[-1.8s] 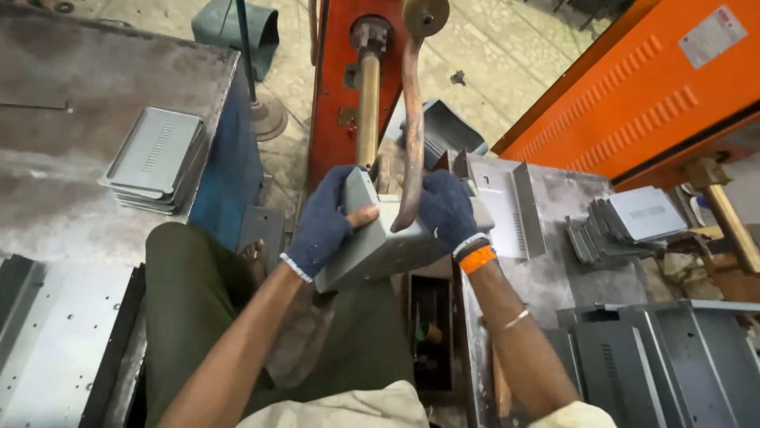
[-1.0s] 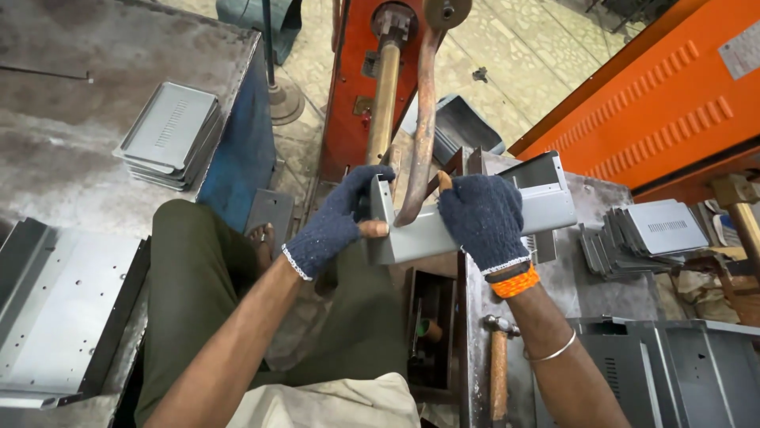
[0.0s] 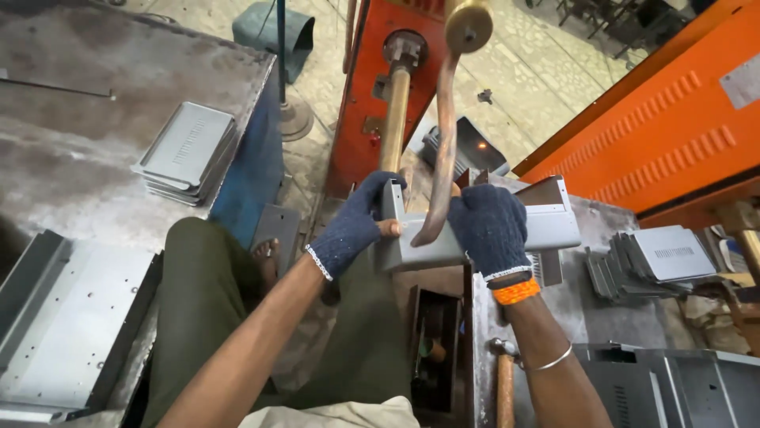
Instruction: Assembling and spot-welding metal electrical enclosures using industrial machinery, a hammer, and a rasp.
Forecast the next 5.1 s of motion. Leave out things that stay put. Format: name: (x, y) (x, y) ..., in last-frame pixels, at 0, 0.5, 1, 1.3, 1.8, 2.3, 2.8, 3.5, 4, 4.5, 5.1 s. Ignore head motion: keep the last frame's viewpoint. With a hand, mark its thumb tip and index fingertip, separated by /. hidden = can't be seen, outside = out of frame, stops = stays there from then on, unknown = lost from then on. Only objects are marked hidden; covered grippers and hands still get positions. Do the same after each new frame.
grey metal enclosure with vented end: (475, 226) (473, 241) (396, 323) (447, 307) (452, 298) (439, 293) (335, 265) (304, 164) stops
ball-peen hammer with wooden handle: (505, 380) (505, 380) (511, 388) (512, 390) (498, 416) (457, 404) (505, 367) (505, 341) stops
left hand: (406, 236)/(402, 185) (375, 199)/(407, 195) (323, 294)/(348, 286) (380, 277)/(364, 308) (380, 274)/(374, 303) (372, 278)/(362, 299) (367, 229)/(351, 252) (370, 175)/(351, 176) (373, 175)/(355, 173) (373, 176)/(355, 176) (376, 174)/(360, 174)
right hand: (451, 200)/(462, 214) (448, 210)/(457, 224) (471, 303)/(476, 319) (495, 347)/(511, 346) (485, 385)/(499, 379) (443, 376)/(469, 360) (486, 321)/(501, 308) (399, 243)/(423, 197) (402, 240)/(419, 198) stops

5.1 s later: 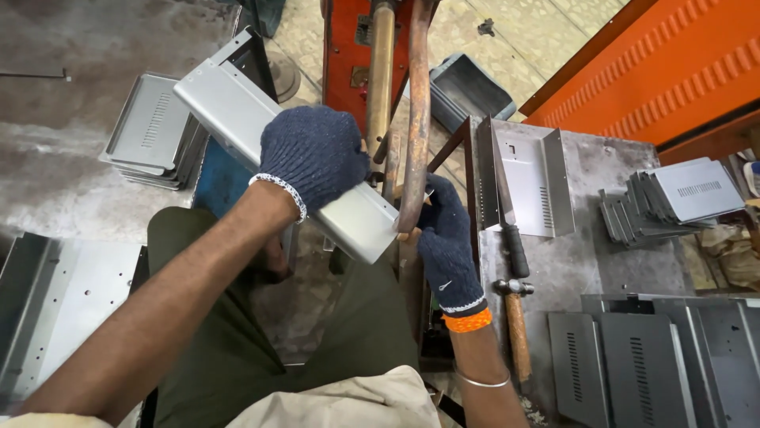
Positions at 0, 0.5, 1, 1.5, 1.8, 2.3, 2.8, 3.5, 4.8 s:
grey metal enclosure with vented end: (285, 155) (287, 157) (294, 148) (311, 150) (311, 154) (287, 260) (304, 300) (365, 313) outside
ball-peen hammer with wooden handle: (517, 322) (517, 322) (517, 322) (517, 322) (517, 322) (523, 330) (502, 385) (537, 347) (515, 330)
left hand: (362, 155)/(344, 156) (364, 161)/(347, 164) (366, 148)/(349, 145) (377, 146)/(358, 146) (373, 156)/(355, 152) (358, 233)/(330, 249) (368, 259)/(342, 282) (428, 284)/(397, 307) unknown
right hand: (403, 231)/(415, 181) (408, 229)/(420, 180) (428, 195)/(422, 166) (429, 199)/(429, 173) (422, 205)/(426, 175) (499, 313)/(527, 310) (487, 380)/(483, 360) (522, 330)/(532, 311) (663, 335)/(673, 338)

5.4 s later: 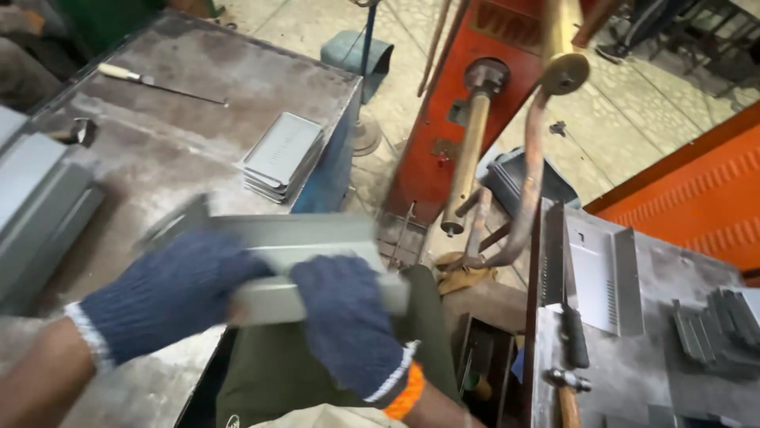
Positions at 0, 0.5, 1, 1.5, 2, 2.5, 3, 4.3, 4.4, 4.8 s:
grey folded metal chassis with holes: (279, 264) (436, 232) (557, 208) (650, 299) (577, 290) (534, 272) (528, 271) (562, 227) stops
grey vented metal end panel: (283, 147) (296, 137) (315, 170) (351, 247) (414, 265) (408, 268) (419, 268) (470, 221) stops
left hand: (237, 301)/(262, 282) (318, 157)/(307, 147) (305, 186)/(316, 174) (367, 260)/(396, 251) (404, 258)/(431, 284) (391, 257)/(408, 285) (408, 254)/(423, 281) (485, 303)/(451, 202) stops

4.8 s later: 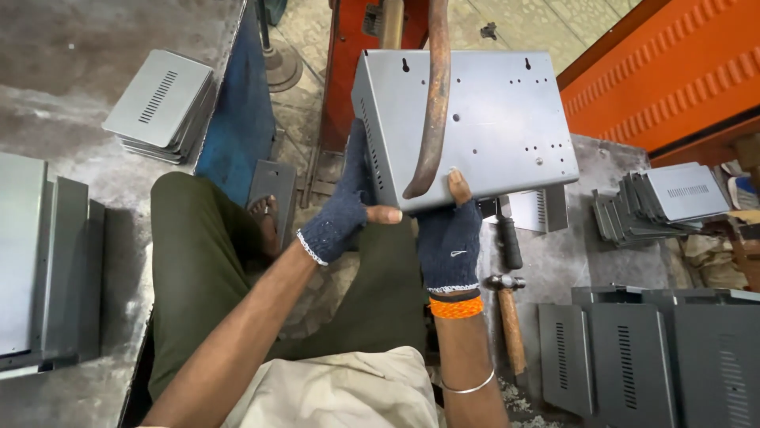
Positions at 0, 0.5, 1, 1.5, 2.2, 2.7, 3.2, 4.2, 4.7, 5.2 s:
grey folded metal chassis with holes: (467, 127) (472, 131) (463, 144) (462, 157) (468, 142) (467, 142) (470, 154) (476, 143) (475, 142) (477, 130)
grey vented metal end panel: (370, 140) (374, 147) (365, 174) (417, 238) (429, 236) (431, 234) (430, 242) (433, 237) (428, 236) (433, 227)
left hand: (402, 222)/(358, 119) (395, 225)/(361, 125) (363, 181)/(354, 136) (362, 182)/(383, 156) (373, 186)/(386, 175) (378, 188)/(392, 172) (376, 184)/(393, 169) (379, 186)/(387, 171) (376, 185)/(387, 173) (378, 173)/(386, 166)
right hand: (457, 181)/(450, 159) (454, 187)/(446, 166) (457, 204)/(454, 181) (506, 198)/(485, 191) (508, 190)/(490, 184) (512, 186)/(491, 178) (517, 194)/(494, 173) (518, 195)/(499, 190) (517, 195)/(498, 189) (511, 189)/(497, 172)

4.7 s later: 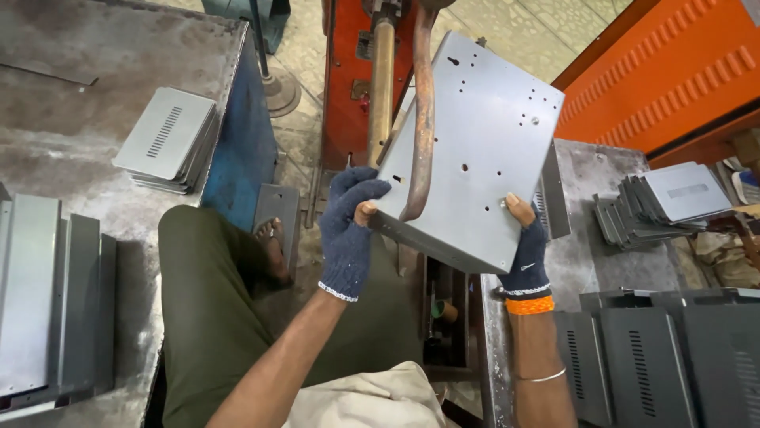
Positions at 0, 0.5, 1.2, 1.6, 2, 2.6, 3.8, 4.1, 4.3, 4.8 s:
ball-peen hammer with wooden handle: (517, 307) (517, 307) (517, 307) (517, 307) (517, 307) (517, 307) (517, 307) (520, 334) (484, 341) outside
grey folded metal chassis with holes: (469, 152) (470, 140) (456, 131) (447, 129) (413, 129) (373, 122) (409, 215) (401, 226) (391, 233) (388, 218)
grey vented metal end panel: (430, 246) (434, 237) (448, 228) (434, 225) (398, 230) (349, 218) (346, 246) (352, 258) (345, 260) (348, 272)
left hand: (375, 200)/(385, 188) (377, 188)/(384, 181) (402, 223)/(394, 165) (387, 216)/(358, 158) (345, 219)/(330, 168) (300, 199)/(286, 160) (367, 221)/(347, 186) (374, 218)/(342, 205) (370, 217)/(339, 204) (369, 233)/(330, 225)
right hand: (515, 201)/(496, 196) (509, 195)/(494, 180) (512, 159)/(485, 151) (507, 157)/(480, 149) (471, 171)/(452, 151) (429, 159)/(416, 146) (470, 258)/(490, 246) (509, 308)/(520, 312) (466, 294)/(476, 280) (401, 341)/(408, 291)

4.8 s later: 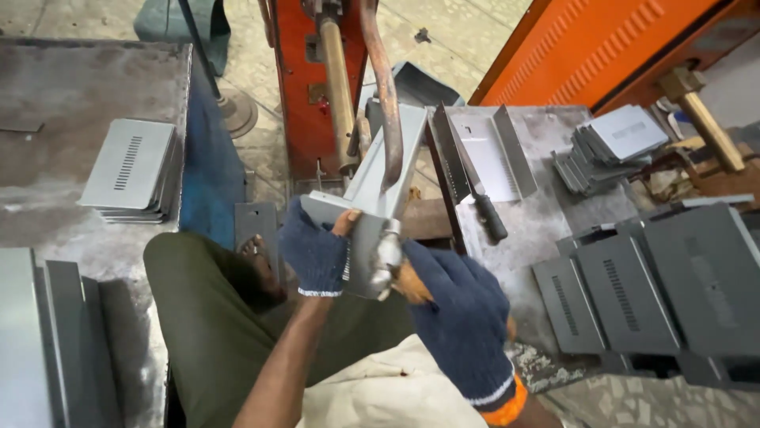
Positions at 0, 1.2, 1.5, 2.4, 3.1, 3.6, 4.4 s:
ball-peen hammer with wooden handle: (416, 283) (507, 315) (515, 313) (483, 278) (505, 252) (498, 254) (498, 254)
grey folded metal chassis with holes: (374, 190) (401, 190) (392, 162) (374, 163) (374, 177) (424, 185) (455, 165)
grey vented metal end panel: (347, 247) (362, 251) (347, 228) (335, 223) (327, 215) (354, 191) (369, 192)
left hand: (359, 207)/(321, 208) (328, 244)/(351, 228) (308, 222)/(346, 193) (301, 233)/(331, 201) (303, 189)/(298, 177) (371, 186)/(350, 139) (381, 203)/(361, 147)
right hand: (410, 289)/(409, 240) (466, 320)/(476, 305) (473, 318)/(482, 296) (454, 285)/(466, 263) (486, 235)/(495, 219) (409, 153)/(418, 160) (412, 153)/(429, 168)

